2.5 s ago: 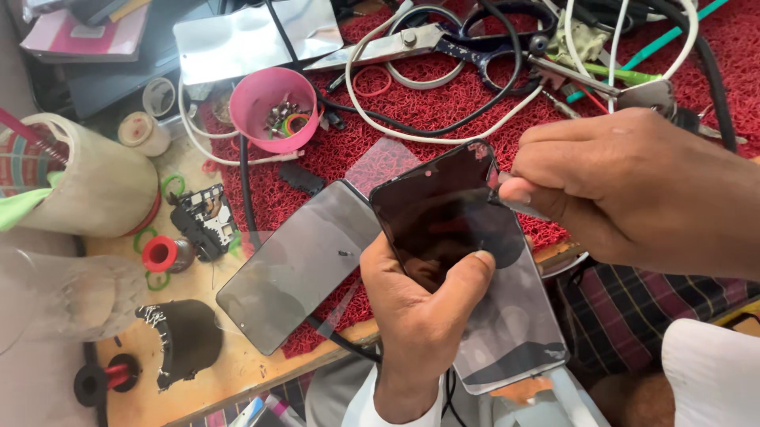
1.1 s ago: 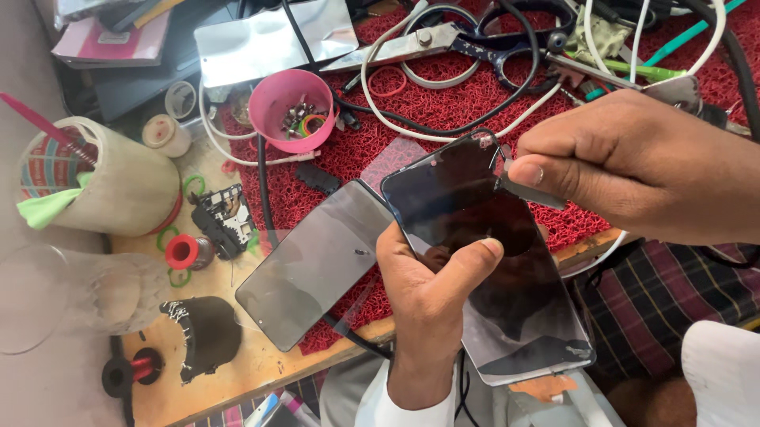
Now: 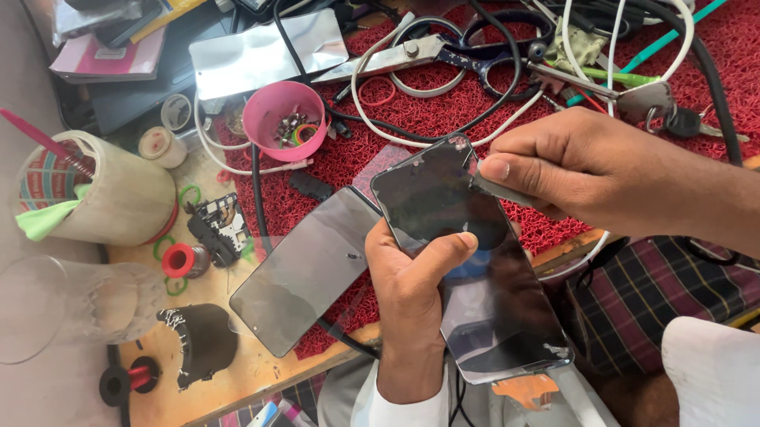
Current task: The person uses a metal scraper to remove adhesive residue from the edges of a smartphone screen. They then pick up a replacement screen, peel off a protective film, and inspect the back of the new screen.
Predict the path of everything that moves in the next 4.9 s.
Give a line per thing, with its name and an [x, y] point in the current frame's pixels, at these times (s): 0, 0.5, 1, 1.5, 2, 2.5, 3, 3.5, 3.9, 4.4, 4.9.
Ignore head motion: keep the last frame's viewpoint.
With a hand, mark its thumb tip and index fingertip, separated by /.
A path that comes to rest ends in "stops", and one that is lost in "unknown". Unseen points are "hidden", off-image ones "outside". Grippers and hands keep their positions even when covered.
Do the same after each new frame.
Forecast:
small metal scraper blade: [505, 192] [502, 190] [511, 190] [495, 185] [526, 182] [528, 184] [516, 180] [513, 200] [516, 201] [516, 201] [523, 213]
left hand: [462, 241]/[454, 207] [460, 238]/[455, 208] [476, 239]/[461, 202] [476, 244]/[462, 189] [475, 258]/[461, 204] [479, 259]/[468, 206] [474, 262]/[453, 214] [470, 262]/[460, 220] [479, 268]/[469, 219] [487, 269]/[497, 215] [478, 263]/[479, 210]
right hand: [493, 176]/[535, 208] [489, 173]/[528, 211] [495, 181]/[553, 187] [497, 203]/[536, 192] [521, 215]/[545, 179] [529, 199]/[563, 202] [525, 187]/[542, 176] [517, 226]/[542, 209] [534, 228]/[572, 222] [529, 230]/[569, 224] [531, 203]/[575, 210]

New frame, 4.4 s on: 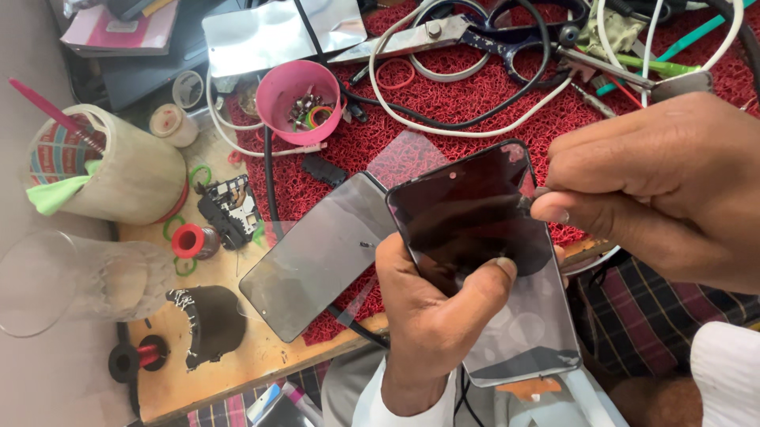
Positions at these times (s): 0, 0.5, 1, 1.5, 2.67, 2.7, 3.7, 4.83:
cracked phone screen with orange flex cable: [484, 262] [484, 265] [483, 265] [482, 259] [433, 258] [433, 259] [414, 242] [467, 242]
small metal scraper blade: [537, 196] [543, 208] [529, 192] [515, 194] [515, 178] [515, 178] [515, 178] hidden
left hand: [503, 267]/[516, 211] [494, 261]/[497, 205] [479, 239]/[478, 206] [469, 234]/[465, 208] [433, 239]/[420, 195] [433, 241]/[420, 195] [419, 225]/[397, 180] [471, 223]/[469, 197]
right hand: [550, 227]/[594, 222] [552, 197]/[600, 205] [520, 168]/[580, 189] [504, 175]/[555, 212] [525, 289]/[525, 263] [524, 286]/[520, 259] [696, 31]/[661, 10] unknown

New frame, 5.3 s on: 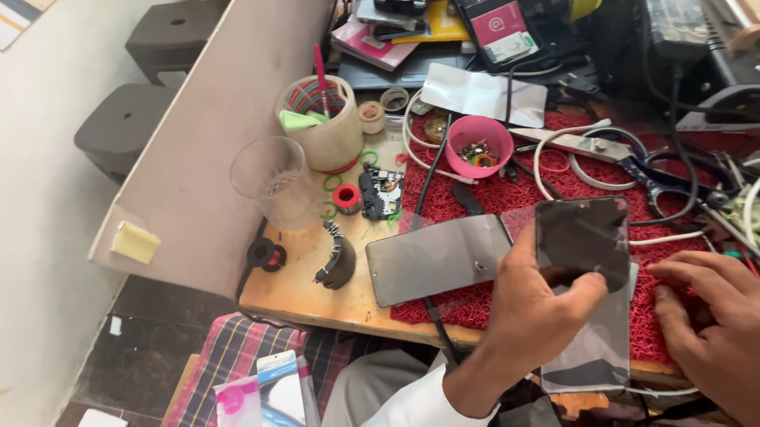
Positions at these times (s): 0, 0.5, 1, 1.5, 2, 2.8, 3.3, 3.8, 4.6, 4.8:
cracked phone screen with orange flex cable: [583, 294] [589, 300] [599, 298] [588, 267] [663, 230] [645, 242] [644, 244] [645, 239] [635, 237] [637, 235]
grey flexible screen film with clear flap: [437, 259] [437, 259] [437, 259] [437, 259] [437, 259] [485, 229] [474, 223] [477, 239] stops
left hand: [598, 276]/[591, 226] [601, 275]/[563, 195] [583, 265]/[578, 203] [565, 238]/[538, 183] [496, 268]/[461, 188] [499, 251]/[473, 178] [548, 290]/[535, 210] [633, 337]/[651, 307] [490, 294]/[481, 213] [479, 284]/[465, 201]
right hand: [660, 287]/[658, 269] [659, 289]/[658, 267] [655, 281]/[656, 260] [668, 298]/[635, 313] [707, 287]/[671, 280] [692, 279]/[654, 280] [721, 275]/[667, 288] [736, 271]/[691, 289] [693, 280]/[654, 275] [690, 276]/[653, 281]

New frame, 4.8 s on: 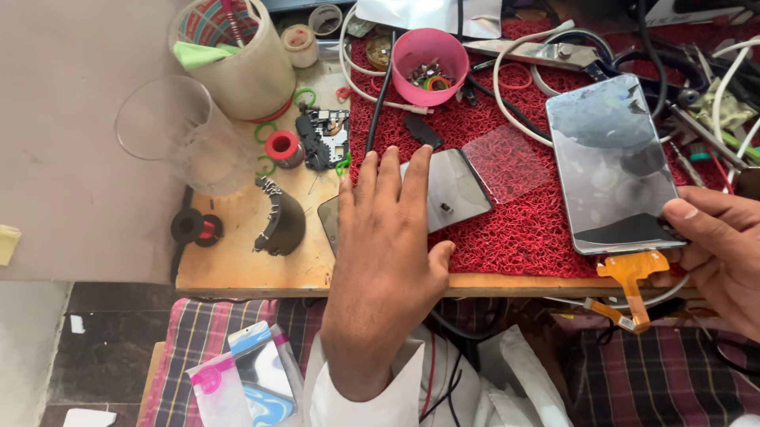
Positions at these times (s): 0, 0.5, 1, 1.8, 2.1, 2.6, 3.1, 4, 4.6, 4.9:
cracked phone screen with orange flex cable: [615, 164] [616, 162] [613, 164] [622, 163] [625, 165] [615, 169] [629, 177] [574, 159] [569, 154] [581, 159]
grey flexible screen film with clear flap: [430, 196] [430, 196] [430, 196] [430, 196] [421, 190] [448, 179] [435, 146] [454, 164] stops
left hand: [444, 242]/[417, 145] [444, 235]/[437, 175] [446, 226]/[440, 210] [402, 196]/[371, 122] [413, 232]/[384, 139] [410, 184]/[424, 157] [444, 174]/[469, 148] outside outside outside
right hand: [672, 203]/[632, 212] [673, 204]/[635, 213] [672, 204]/[633, 215] [668, 216]/[646, 241] [665, 219]/[636, 244] [662, 220]/[639, 233] [675, 218]/[645, 229] [602, 199]/[595, 209] [598, 206]/[581, 190] [611, 197]/[604, 170]

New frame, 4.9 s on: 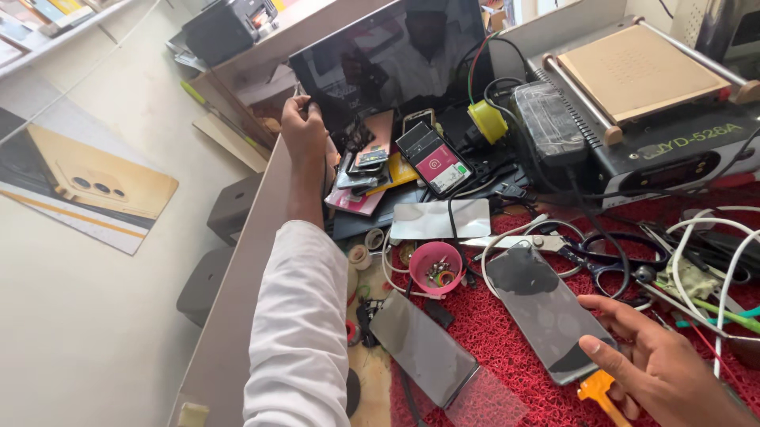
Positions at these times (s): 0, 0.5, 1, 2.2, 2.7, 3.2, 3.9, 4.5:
copper-backed replacement screen: [375, 133] [375, 133] [375, 133] [372, 120] [375, 121] [370, 118] outside outside
black phone circuit board piece: [302, 100] [390, 160] [385, 188] stops
left hand: [314, 102]/[312, 97] [367, 134]/[367, 128] [376, 137]/[353, 126] [374, 145]/[369, 140] [370, 142]/[370, 138] [322, 125]/[334, 137] [479, 377]/[502, 364] outside
right hand: [586, 344]/[587, 312] [578, 343]/[574, 312] [568, 350]/[563, 322] [577, 359]/[568, 295] [578, 362]/[564, 299] [593, 334]/[603, 299] [752, 416]/[722, 381] outside

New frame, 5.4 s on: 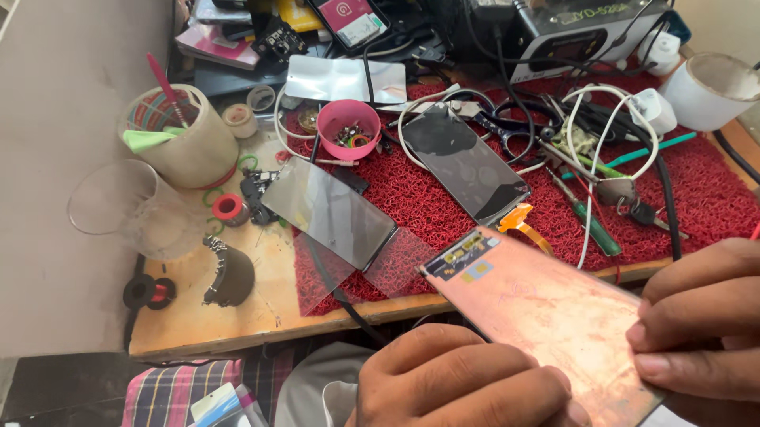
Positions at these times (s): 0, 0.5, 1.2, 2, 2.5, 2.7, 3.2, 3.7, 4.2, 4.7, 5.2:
copper-backed replacement screen: [546, 323] [547, 291] [540, 333] [530, 337] [530, 333] [533, 331] [541, 328] [535, 332] stops
left hand: [565, 409]/[547, 392] [552, 391]/[561, 387] [583, 407]/[599, 359] outside/[606, 401] outside/[609, 399] outside/[596, 397] outside/[576, 414] [591, 423]/[598, 378] [594, 407]/[598, 375] [604, 415]/[600, 380] [611, 413]/[607, 379]
right hand: [621, 376]/[653, 361] [626, 360]/[696, 334] [621, 378]/[697, 359] outside/[668, 408] outside/[666, 407] [640, 418]/[668, 402] [645, 425]/[675, 399] [638, 414]/[688, 401] [643, 420]/[680, 402] [634, 407]/[681, 399] [638, 408]/[687, 404]

